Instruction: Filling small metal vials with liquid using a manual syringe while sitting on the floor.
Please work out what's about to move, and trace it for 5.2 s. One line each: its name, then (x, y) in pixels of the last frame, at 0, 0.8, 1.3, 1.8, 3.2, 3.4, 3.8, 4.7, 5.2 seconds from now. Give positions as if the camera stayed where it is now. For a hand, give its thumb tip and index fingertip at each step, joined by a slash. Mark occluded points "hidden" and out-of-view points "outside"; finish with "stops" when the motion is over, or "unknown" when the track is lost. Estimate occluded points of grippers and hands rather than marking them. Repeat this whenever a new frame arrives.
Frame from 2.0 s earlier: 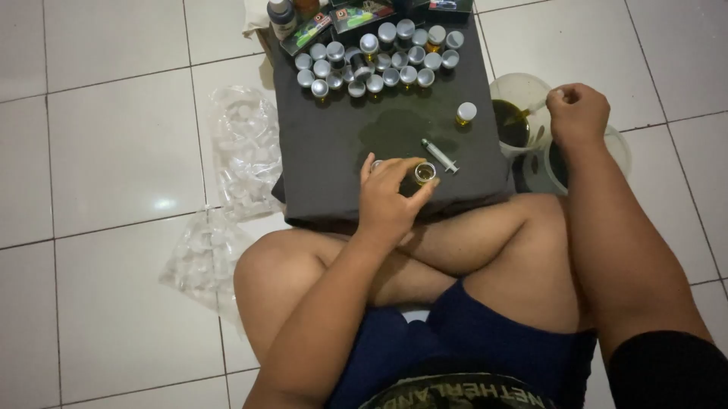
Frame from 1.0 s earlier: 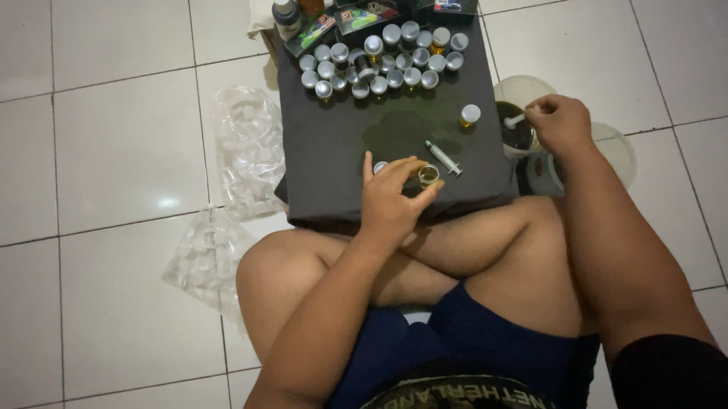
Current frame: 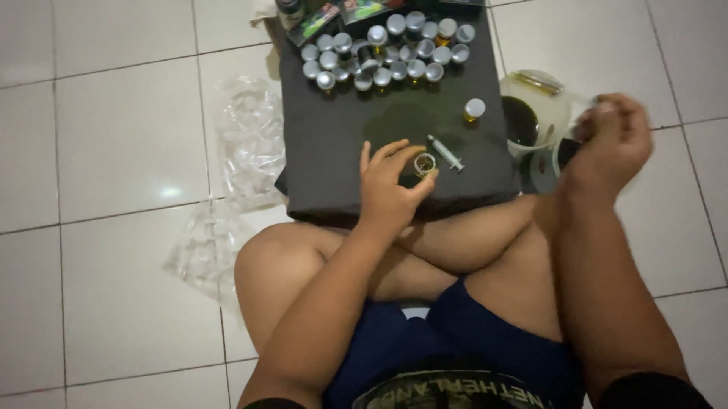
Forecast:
plastic syringe with white plunger: (562, 90) (462, 165) (466, 167) (471, 173) (475, 175) (475, 175) (475, 174) (472, 166) (474, 166)
left hand: (432, 177)/(424, 154) (428, 175)/(408, 130) (428, 175)/(416, 131) (434, 175)/(417, 125) (435, 184)/(409, 121) (436, 184)/(410, 122) (440, 184)/(420, 126) (436, 177)/(428, 152) (437, 178)/(430, 152)
right hand: (604, 110)/(605, 101) (497, 165)/(492, 162) (515, 173)/(473, 146) (530, 180)/(466, 157) (536, 184)/(470, 160) (538, 183)/(469, 159) (536, 184)/(469, 158) (535, 166)/(469, 151) (536, 165)/(469, 151)

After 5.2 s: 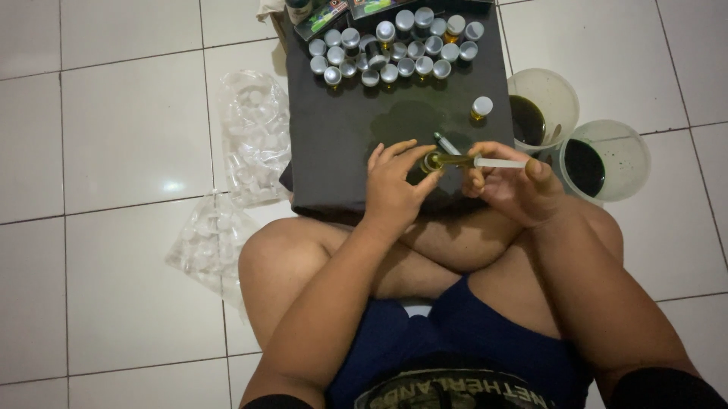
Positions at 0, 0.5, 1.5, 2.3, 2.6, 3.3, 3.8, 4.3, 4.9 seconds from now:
plastic syringe with white plunger: (477, 162) (474, 164) (473, 166) (470, 168) (471, 170) stops
left hand: (439, 174)/(432, 148) (440, 173)/(433, 149) (441, 178)/(434, 152) (442, 179)/(434, 154) (441, 181)/(436, 155) (441, 179)/(434, 153) (441, 185)/(432, 162) stops
right hand: (540, 161)/(471, 147) (533, 169)/(471, 147) (527, 178)/(469, 151) (518, 185)/(464, 154) (522, 178)/(462, 156) (516, 184)/(462, 159) (519, 181)/(462, 160) (519, 179)/(458, 165) (512, 193)/(458, 164)

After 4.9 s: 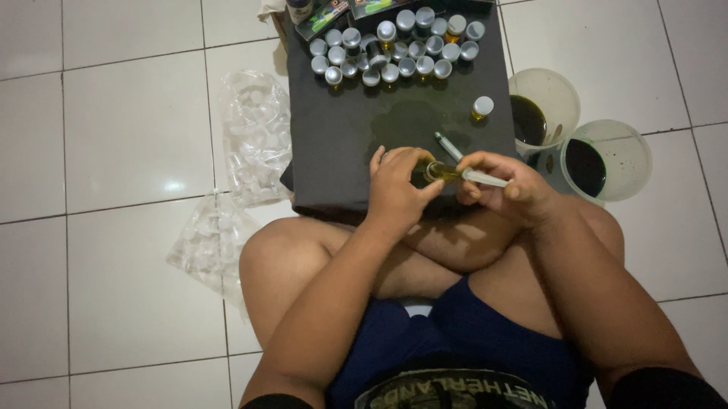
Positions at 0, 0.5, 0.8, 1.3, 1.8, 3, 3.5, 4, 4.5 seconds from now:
right hand: (514, 192)/(459, 163) (521, 172)/(463, 161) (517, 178)/(463, 159) (518, 175)/(461, 159) (518, 178)/(462, 157) (510, 196)/(461, 165) (519, 177)/(463, 159) (511, 200)/(461, 163) (512, 192)/(461, 162)

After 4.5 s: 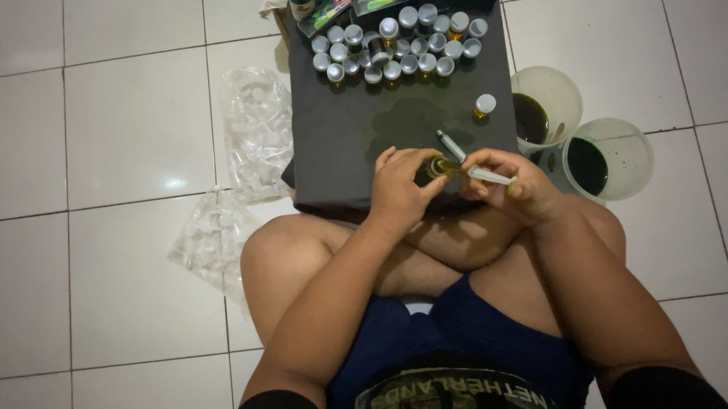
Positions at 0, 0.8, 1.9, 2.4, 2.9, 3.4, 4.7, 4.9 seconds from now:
right hand: (514, 190)/(462, 160) (512, 190)/(461, 159) (517, 176)/(462, 161) (505, 192)/(459, 164) (508, 181)/(460, 164) (500, 194)/(457, 164) (511, 169)/(463, 159) (513, 169)/(466, 158)

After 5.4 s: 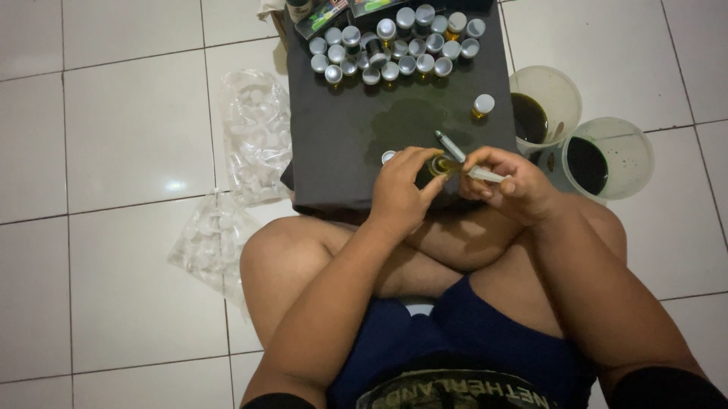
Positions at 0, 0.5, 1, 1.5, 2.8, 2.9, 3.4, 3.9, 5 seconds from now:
right hand: (505, 186)/(464, 162) (508, 174)/(464, 161) (507, 173)/(463, 161) (506, 174)/(461, 163) (494, 191)/(458, 164) (492, 196)/(458, 167) (493, 188)/(457, 168) (494, 190)/(458, 167) (500, 184)/(459, 169)

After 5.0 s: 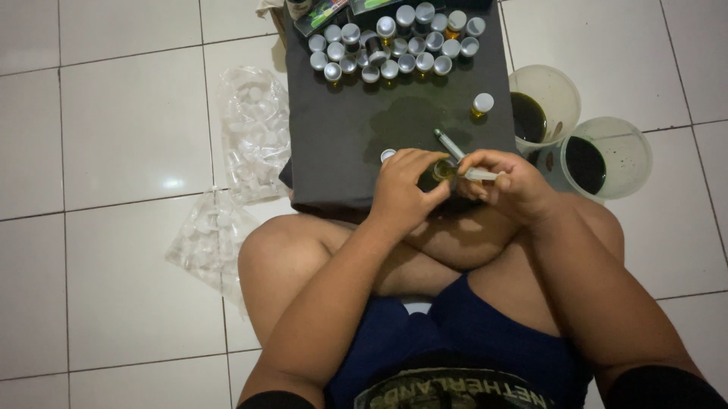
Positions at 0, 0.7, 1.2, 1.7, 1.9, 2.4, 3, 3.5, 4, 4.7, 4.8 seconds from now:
right hand: (501, 184)/(460, 168) (501, 175)/(458, 168) (490, 201)/(456, 173) (496, 168)/(458, 167) (495, 176)/(458, 166) (492, 192)/(457, 172) (495, 180)/(459, 161) (493, 183)/(457, 171) (494, 184)/(459, 165) (495, 174)/(461, 168) (496, 165)/(461, 160)

